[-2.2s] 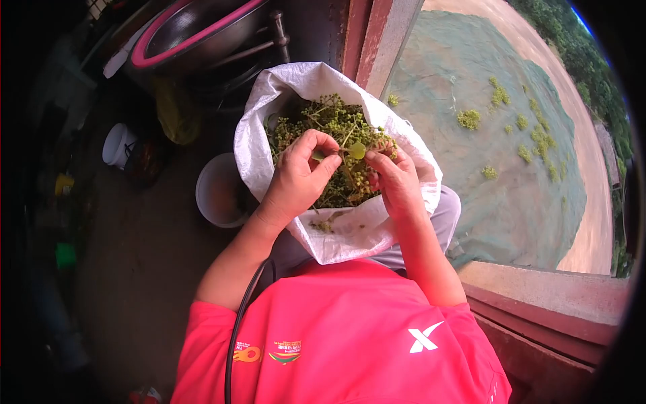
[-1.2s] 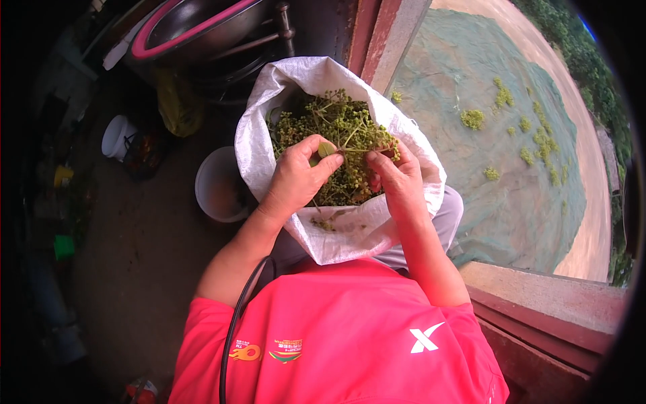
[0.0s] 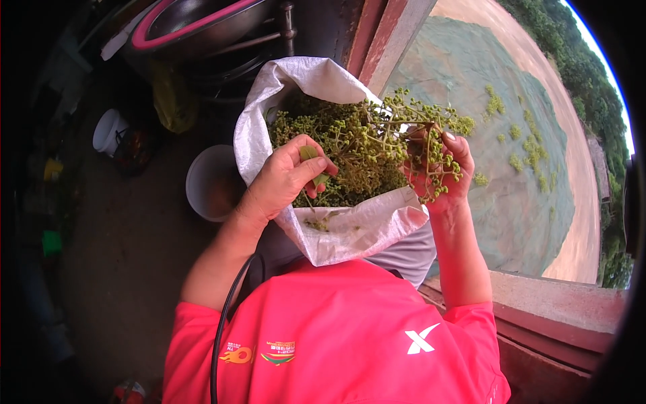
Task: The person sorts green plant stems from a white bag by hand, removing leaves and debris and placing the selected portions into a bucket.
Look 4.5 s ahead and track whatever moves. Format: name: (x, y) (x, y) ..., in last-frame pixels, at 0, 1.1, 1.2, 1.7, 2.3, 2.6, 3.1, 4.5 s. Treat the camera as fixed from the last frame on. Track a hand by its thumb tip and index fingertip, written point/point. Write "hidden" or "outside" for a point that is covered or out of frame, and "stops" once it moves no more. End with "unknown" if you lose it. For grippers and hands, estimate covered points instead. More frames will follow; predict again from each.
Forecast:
large branching green peppercorn cluster: (409, 139) (409, 148) (407, 148) (394, 146) (384, 151) (386, 150) (379, 160) (358, 149)
light green leaf: (311, 160) (317, 165) (318, 169) (294, 170) (326, 175) (320, 179) (324, 181) (226, 117)
left hand: (327, 161)/(325, 157) (335, 169)/(342, 161) (339, 172)/(346, 162) (311, 151)/(320, 141) (328, 167)/(331, 155) (326, 168)/(333, 153) (322, 177)/(328, 165) (245, 115)/(247, 114)
right hand: (450, 136)/(425, 127) (447, 148)/(430, 134) (447, 147)/(430, 133) (438, 143)/(420, 132) (424, 146)/(406, 137) (422, 145)/(407, 140) (415, 153)/(400, 147) (374, 158)/(369, 143)

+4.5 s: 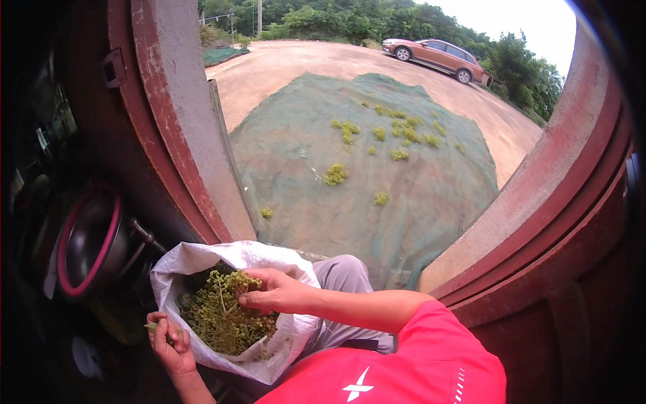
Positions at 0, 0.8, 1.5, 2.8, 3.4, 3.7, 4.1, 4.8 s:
green peppercorn cluster: hidden hidden hidden (230, 324) (239, 296) (252, 298) (356, 110) hidden
left hand: (161, 319)/(161, 317) (168, 348)/(169, 344) (189, 360)/(191, 356) (160, 335)/(159, 322) (202, 317)/(199, 307) (207, 316)/(207, 304) (220, 338)/(215, 332) (208, 341)/(205, 337)
right hand: (240, 299)/(233, 290) (307, 188)/(302, 187) (276, 248)/(272, 253) (252, 331)/(215, 311) (248, 298)/(244, 288) (260, 293)/(253, 283) (348, 150)/(338, 148) (230, 332)/(212, 316)

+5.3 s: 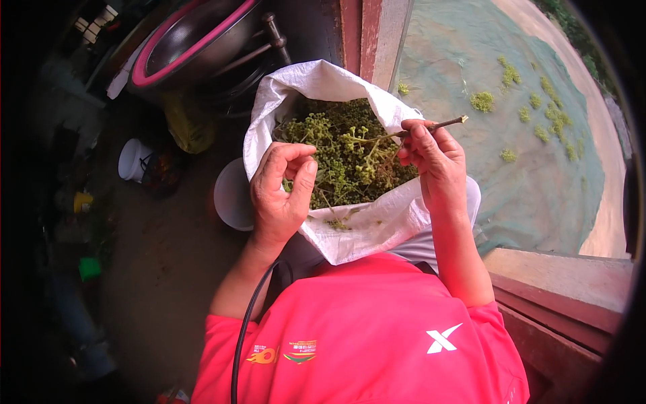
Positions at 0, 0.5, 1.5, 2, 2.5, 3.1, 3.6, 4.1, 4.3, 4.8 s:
long brown twig: (432, 126) (420, 136) (432, 121) hidden hidden hidden hidden hidden hidden hidden
small green peppercorn sprig: (361, 143) (365, 155) (333, 166) (334, 160) (382, 136) hidden hidden hidden hidden hidden
forked green peppercorn cluster: hidden hidden hidden hidden hidden hidden (316, 135) (309, 139) (312, 141) (314, 156)
left hand: (314, 164)/(312, 152) (366, 167)/(360, 139) (331, 136)/(344, 140) (320, 131)/(331, 124) (338, 129)/(358, 115) (323, 135)/(316, 107) (303, 125)/(304, 114) (284, 127)/(271, 112) (274, 130)/(272, 107) (267, 142)/(276, 118)
right hand: (418, 128)/(405, 125) (400, 144)/(384, 135) (420, 123)/(410, 116) (291, 127)/(291, 88) (383, 135)/(378, 105) (519, 107)/(509, 100) (410, 139)/(397, 137) (372, 144)/(366, 127) (382, 140)/(371, 131) (358, 157)/(347, 151)

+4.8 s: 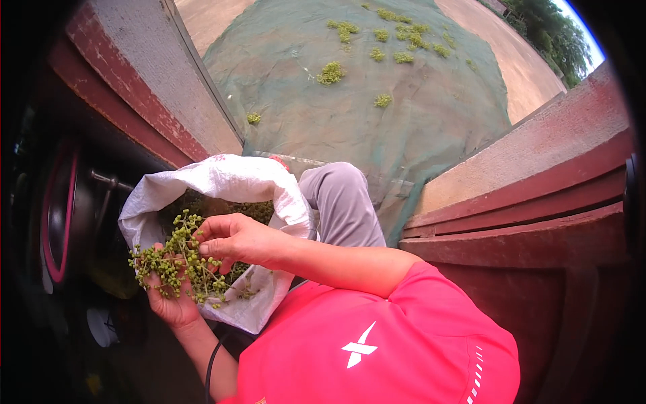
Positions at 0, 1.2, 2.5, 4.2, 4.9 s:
forked green peppercorn cluster: (182, 265) (183, 258) (426, 0) hidden hidden
left hand: (150, 276)/(145, 251) (156, 269)/(156, 253) (198, 246)/(193, 234) (181, 233)/(180, 220) (173, 237)/(171, 232)
right hand: (199, 250)/(195, 246) (211, 221)/(205, 214) (422, 17)/(431, 27) (215, 215)/(208, 204) (209, 217)/(201, 204)

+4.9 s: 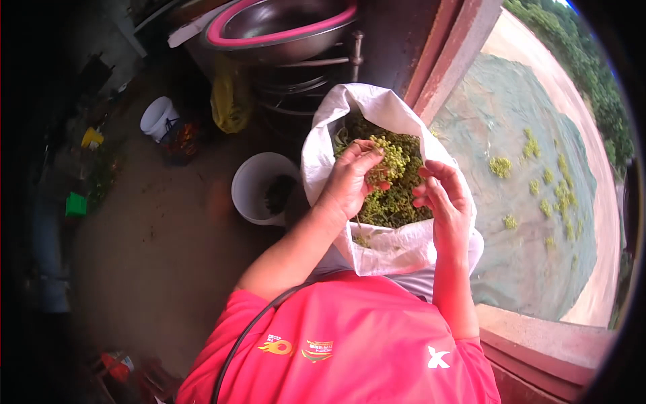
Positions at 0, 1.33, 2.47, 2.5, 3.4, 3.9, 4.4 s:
compact green peppercorn cluster: (386, 162) (589, 174) hidden hidden hidden hidden hidden
dense green peppercorn cluster: hidden hidden (365, 183) (366, 182) (396, 184) (368, 171) hidden
short dark stem piece: hidden hidden hidden hidden (434, 164) (486, 178) hidden
left hand: (378, 154)/(376, 148) (361, 138)/(385, 149) (362, 164)/(362, 154) (361, 165)/(361, 155) (371, 193)/(383, 177) (341, 156)/(349, 143) (370, 157)/(375, 145)
right hand: (432, 180)/(428, 165) (580, 192)/(575, 189) (432, 212)/(421, 208) (431, 211)/(421, 207) (432, 169)/(426, 168) (481, 178)/(470, 169) (331, 141)/(325, 128)

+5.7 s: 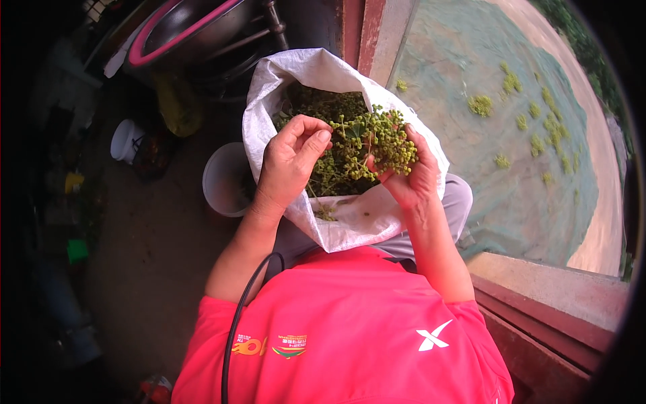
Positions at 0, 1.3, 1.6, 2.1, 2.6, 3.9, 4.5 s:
dense green peppercorn cluster: (376, 143) (369, 162) (368, 164) (366, 164) (373, 150) (564, 119) hidden
dark green leaf: hidden hidden hidden hidden (310, 189) (295, 196) hidden
left hand: (326, 135)/(327, 132) (333, 157)/(334, 148) (334, 160)/(340, 154) (323, 158)/(326, 155) (311, 171)/(320, 168) (303, 177)/(303, 176) (304, 157)/(299, 155)
right hand: (411, 128)/(392, 120) (394, 143)/(373, 134) (392, 145)/(372, 133) (389, 148)/(372, 136) (396, 139)/(385, 128) (578, 128)/(572, 123) (428, 134)/(414, 127)

